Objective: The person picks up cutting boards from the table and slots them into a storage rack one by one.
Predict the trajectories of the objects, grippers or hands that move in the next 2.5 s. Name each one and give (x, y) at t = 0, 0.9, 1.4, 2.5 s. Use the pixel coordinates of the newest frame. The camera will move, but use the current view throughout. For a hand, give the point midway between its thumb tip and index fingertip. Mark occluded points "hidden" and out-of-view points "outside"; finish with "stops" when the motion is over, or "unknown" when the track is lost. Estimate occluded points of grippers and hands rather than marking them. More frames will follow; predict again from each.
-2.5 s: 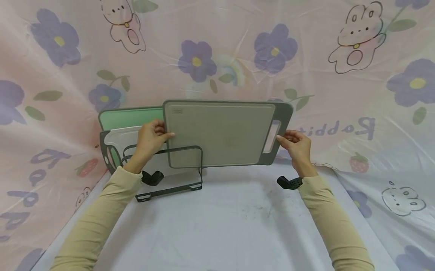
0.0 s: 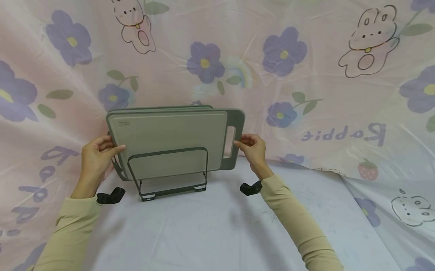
gray-green cutting board with dark handle: (176, 144) (164, 149) (162, 153) (161, 154)
left hand: (123, 143) (108, 148) (107, 153) (108, 155)
right hand: (239, 140) (228, 144) (226, 147) (226, 149)

